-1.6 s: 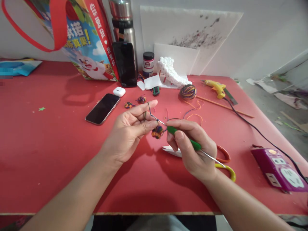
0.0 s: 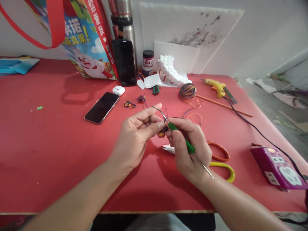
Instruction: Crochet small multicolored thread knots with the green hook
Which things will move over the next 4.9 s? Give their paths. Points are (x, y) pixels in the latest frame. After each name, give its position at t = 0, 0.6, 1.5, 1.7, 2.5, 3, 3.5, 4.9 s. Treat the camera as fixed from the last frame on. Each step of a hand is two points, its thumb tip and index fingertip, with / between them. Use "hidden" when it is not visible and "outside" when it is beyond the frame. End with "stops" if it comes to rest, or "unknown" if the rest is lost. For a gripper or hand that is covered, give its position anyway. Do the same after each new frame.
green-handled crochet hook: (182, 138) (198, 134) (188, 128) (189, 128) (188, 137) (200, 136) (190, 129) (191, 137)
small multicolored crochet piece: (163, 132) (151, 131) (161, 127) (159, 127) (153, 129) (150, 134) (159, 130) (149, 131)
left hand: (171, 121)/(165, 106) (158, 123)/(161, 106) (165, 121)/(166, 108) (166, 122)/(163, 106) (158, 122)/(157, 105) (157, 129)/(160, 115) (164, 121)/(164, 108) (155, 121)/(157, 109)
right hand: (171, 134)/(169, 120) (185, 130)/(174, 125) (183, 121)/(174, 121) (185, 121)/(175, 120) (177, 136)/(167, 124) (191, 130)/(178, 128) (185, 121)/(175, 120) (180, 134)/(169, 127)

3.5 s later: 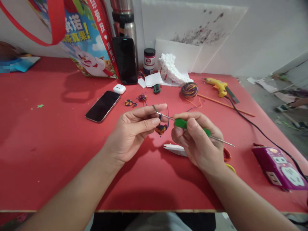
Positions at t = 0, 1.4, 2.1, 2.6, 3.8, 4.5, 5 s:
green-handled crochet hook: (193, 128) (194, 136) (190, 132) (189, 137) (194, 129) (186, 139) (199, 133)
small multicolored crochet piece: (161, 128) (150, 130) (161, 130) (156, 131) (163, 121) (158, 132) (149, 131)
left hand: (166, 120)/(165, 106) (157, 119)/(159, 107) (171, 121)/(167, 105) (165, 120)/(162, 105) (166, 118)/(167, 107) (166, 119)/(163, 104) (152, 120)/(157, 109)
right hand: (188, 119)/(177, 119) (182, 133)/(171, 126) (182, 126)/(173, 121) (177, 137)/(170, 124) (190, 122)/(178, 119) (174, 139)/(167, 123) (191, 130)/(178, 125)

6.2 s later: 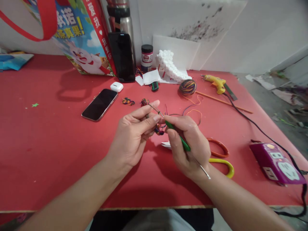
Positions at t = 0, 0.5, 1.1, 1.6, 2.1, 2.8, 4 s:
green-handled crochet hook: (179, 136) (179, 138) (185, 135) (191, 136) (191, 127) (188, 123) (192, 127)
small multicolored crochet piece: (159, 130) (159, 130) (150, 129) (143, 133) (157, 133) (153, 127) (150, 131)
left hand: (165, 114)/(162, 102) (164, 114)/(162, 102) (153, 116)/(158, 105) (144, 120)/(152, 113) (163, 120)/(165, 109) (160, 115)/(160, 103) (151, 119)/(157, 107)
right hand: (165, 135)/(159, 122) (169, 132)/(161, 119) (173, 135)/(164, 122) (176, 137)/(167, 129) (186, 121)/(175, 119) (185, 114)/(172, 116) (186, 123)/(172, 121)

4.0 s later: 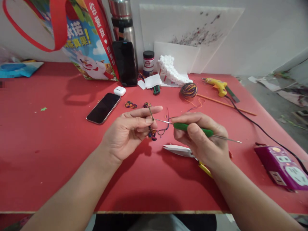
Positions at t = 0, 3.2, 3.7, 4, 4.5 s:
green-handled crochet hook: (193, 130) (151, 125) (181, 143) (191, 126) (194, 122)
small multicolored crochet piece: (152, 133) (148, 129) (159, 135) (167, 126) (173, 129)
left hand: (153, 121)/(159, 110) (148, 111)/(141, 109) (166, 116)/(162, 117) (171, 124)/(169, 118) (177, 131)/(171, 118)
right hand: (187, 125)/(174, 123) (194, 150)/(187, 124) (165, 133)/(150, 119) (179, 124)/(172, 111) (183, 118)/(176, 109)

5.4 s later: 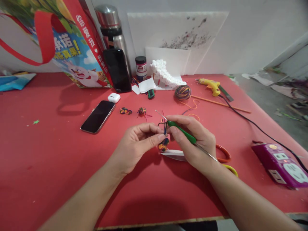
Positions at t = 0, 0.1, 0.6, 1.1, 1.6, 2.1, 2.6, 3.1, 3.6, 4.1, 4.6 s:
green-handled crochet hook: (183, 132) (183, 132) (180, 137) (179, 136) (178, 140) (177, 141) (179, 142) (179, 142) (177, 143) (172, 143) (178, 138)
small multicolored crochet piece: (164, 144) (164, 142) (160, 137) (161, 133) (157, 138) (156, 136) (153, 137) (151, 132) (151, 137) (153, 138) (148, 137)
left hand: (171, 136)/(165, 136) (171, 136)/(165, 134) (164, 128)/(159, 127) (165, 127)/(162, 128) (164, 129)/(160, 124) (162, 129)/(158, 119) (159, 126)/(158, 119) (156, 125)/(155, 117) (160, 127)/(153, 112) (159, 125)/(153, 113) (151, 128)/(151, 114)
right hand: (170, 129)/(166, 120) (170, 129)/(165, 119) (168, 133)/(160, 127) (168, 133)/(162, 124) (166, 136)/(160, 128) (166, 137)/(160, 129) (168, 138)/(161, 130) (168, 137)/(162, 130) (166, 137)/(159, 131) (162, 138)/(154, 130) (166, 137)/(159, 129)

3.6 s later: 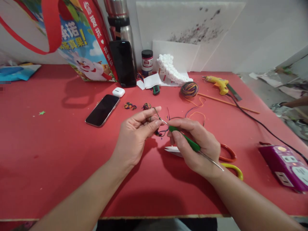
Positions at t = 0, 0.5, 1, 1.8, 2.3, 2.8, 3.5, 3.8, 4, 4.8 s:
green-handled crochet hook: (185, 139) (179, 138) (186, 133) (197, 131) (193, 131) (182, 138) (181, 140) (187, 136) (192, 135) (192, 131)
left hand: (168, 121)/(161, 107) (166, 120)/(161, 108) (158, 122)/(158, 108) (161, 130)/(164, 115) (164, 124)/(165, 112) (164, 120)/(161, 109) (167, 123)/(164, 112) (158, 121)/(157, 108) (154, 123)/(157, 110) (166, 125)/(167, 112)
right hand: (173, 133)/(167, 126) (168, 133)/(162, 125) (173, 132)/(167, 124) (188, 129)/(181, 125) (185, 128)/(175, 123) (171, 133)/(166, 124) (168, 137)/(163, 127) (173, 134)/(168, 126) (177, 133)/(171, 127) (184, 126)/(177, 122)

